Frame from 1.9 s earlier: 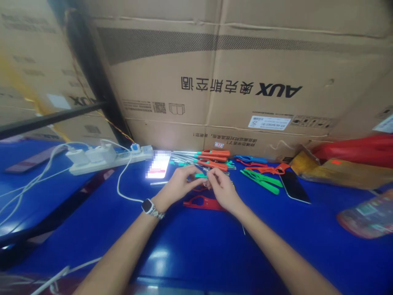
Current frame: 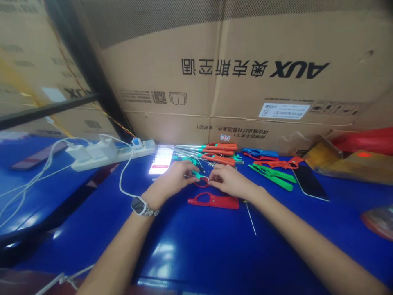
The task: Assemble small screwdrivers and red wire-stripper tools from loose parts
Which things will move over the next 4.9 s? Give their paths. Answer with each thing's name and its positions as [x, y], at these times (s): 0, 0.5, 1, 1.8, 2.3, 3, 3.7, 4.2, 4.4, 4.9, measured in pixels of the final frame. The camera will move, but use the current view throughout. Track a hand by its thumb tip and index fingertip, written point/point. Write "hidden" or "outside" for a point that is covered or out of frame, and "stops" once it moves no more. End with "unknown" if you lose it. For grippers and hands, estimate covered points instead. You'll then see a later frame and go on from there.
small teal plastic trigger: [197, 175] [198, 176] [198, 180] [199, 177] [198, 177] [197, 177] [197, 180] [199, 189] [199, 188] [192, 177]
left hand: [198, 179]/[200, 174] [198, 180]/[199, 175] [200, 184]/[199, 180] [200, 180]/[201, 176] [198, 181]/[199, 176] [198, 181]/[198, 176] [197, 185]/[198, 180] [200, 194]/[199, 189] [200, 194]/[199, 189] [193, 181]/[191, 176]
right hand: [209, 182]/[210, 183] [208, 185]/[208, 184] [207, 180]/[208, 184] [207, 183]/[208, 185] [208, 181]/[208, 184] [206, 178]/[207, 182] [208, 178]/[209, 181] [214, 184]/[213, 180] [214, 177]/[212, 174] [203, 179]/[206, 182]

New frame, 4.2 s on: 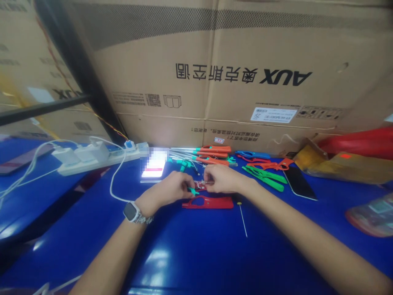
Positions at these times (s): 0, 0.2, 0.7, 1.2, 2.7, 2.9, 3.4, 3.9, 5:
small teal plastic trigger: [193, 192] [193, 191] [186, 180] [188, 180] [192, 187] [191, 185] [191, 180] [193, 180] [194, 182]
small metal igniter with wire: [202, 184] [206, 176] [195, 179] [195, 179] [195, 178] [195, 179] [196, 179] [197, 177] [201, 181]
left hand: [194, 197]/[193, 191] [195, 197]/[194, 192] [187, 183]/[185, 178] [190, 185]/[189, 180] [192, 193]/[192, 187] [192, 190]/[192, 184] [191, 184]/[191, 179] [191, 186]/[193, 178] [192, 186]/[195, 181]
right hand: [209, 187]/[207, 183] [209, 179]/[207, 176] [198, 182]/[201, 185] [198, 179]/[201, 184] [198, 180]/[199, 184] [198, 181]/[199, 185] [198, 181]/[198, 184] [197, 176]/[199, 182] [204, 185]/[205, 188]

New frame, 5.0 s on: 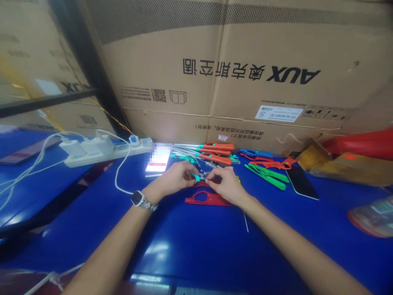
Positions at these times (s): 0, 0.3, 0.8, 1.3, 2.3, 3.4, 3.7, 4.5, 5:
left hand: [195, 182]/[198, 177] [197, 180]/[199, 176] [193, 177]/[198, 177] [191, 176]/[196, 177] [188, 175]/[194, 175] [189, 176]/[194, 176] [190, 177]/[195, 177] [193, 178]/[198, 177] [199, 179]/[202, 180]
right hand: [207, 180]/[208, 183] [209, 180]/[209, 183] [209, 180]/[210, 182] [209, 183]/[206, 184] [206, 184]/[201, 182] [206, 183]/[204, 187] [208, 186]/[205, 188] stops

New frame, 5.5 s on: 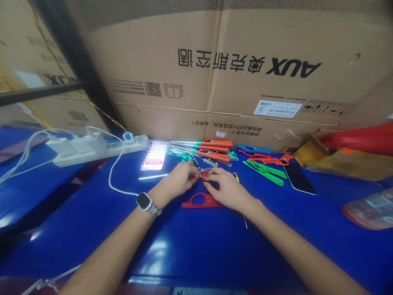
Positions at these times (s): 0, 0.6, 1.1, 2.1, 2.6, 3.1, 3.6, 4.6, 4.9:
red plastic handle shell half: [203, 177] [200, 178] [202, 178] [198, 182] [195, 182] [195, 181] hidden hidden hidden
left hand: [195, 178]/[198, 182] [186, 176]/[188, 174] [187, 173]/[190, 175] [187, 176]/[191, 177] [187, 177]/[189, 177] [186, 174]/[191, 177] [187, 176]/[189, 176] [189, 178]/[189, 180] [188, 178]/[190, 180]
right hand: [206, 183]/[201, 183] [204, 177]/[201, 175] [203, 183]/[199, 176] [198, 179]/[195, 176] [197, 180]/[194, 177] [198, 177]/[197, 180] [199, 178]/[196, 179] [199, 176]/[198, 181] [198, 180]/[198, 179]

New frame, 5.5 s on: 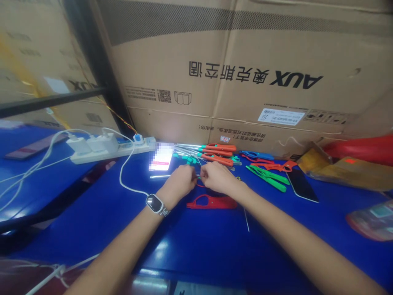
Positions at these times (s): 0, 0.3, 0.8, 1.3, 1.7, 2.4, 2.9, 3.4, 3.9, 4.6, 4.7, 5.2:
small metal igniter with wire: [198, 176] [198, 176] [199, 176] [199, 177] [199, 176] [210, 181] stops
red plastic handle shell half: [202, 184] [202, 184] [202, 184] [202, 184] [202, 184] [215, 184] stops
left hand: [193, 179]/[194, 181] [193, 179]/[193, 181] [194, 179]/[194, 179] [195, 179]/[195, 181] [195, 180]/[195, 181] [197, 180]/[197, 179] [198, 178]/[202, 180] [198, 178]/[201, 179] [200, 181]/[203, 181] [200, 179]/[204, 179] stops
right hand: [206, 179]/[203, 180] [205, 179]/[202, 181] [205, 180]/[202, 181] [207, 180]/[203, 182] [207, 179]/[204, 183] [216, 184]/[212, 177] [214, 186]/[210, 181] [213, 187]/[207, 184] stops

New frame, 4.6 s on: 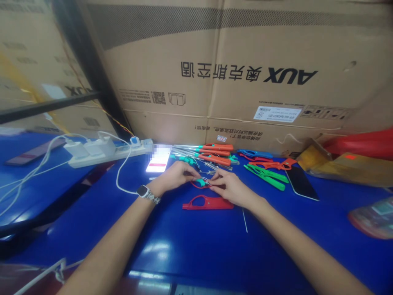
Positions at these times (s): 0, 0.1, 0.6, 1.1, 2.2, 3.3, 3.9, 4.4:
left hand: [196, 179]/[201, 179] [197, 179]/[201, 179] [198, 178]/[201, 178] [198, 178]/[201, 178] [196, 188]/[205, 185] [206, 186]/[204, 190] [205, 186]/[209, 185] [205, 186]/[207, 180]
right hand: [211, 188]/[204, 185] [211, 188]/[204, 186] [211, 187]/[205, 186] [212, 188]/[206, 186] [212, 187]/[207, 180] [216, 178]/[215, 178] [219, 182]/[214, 179] [218, 183]/[212, 183]

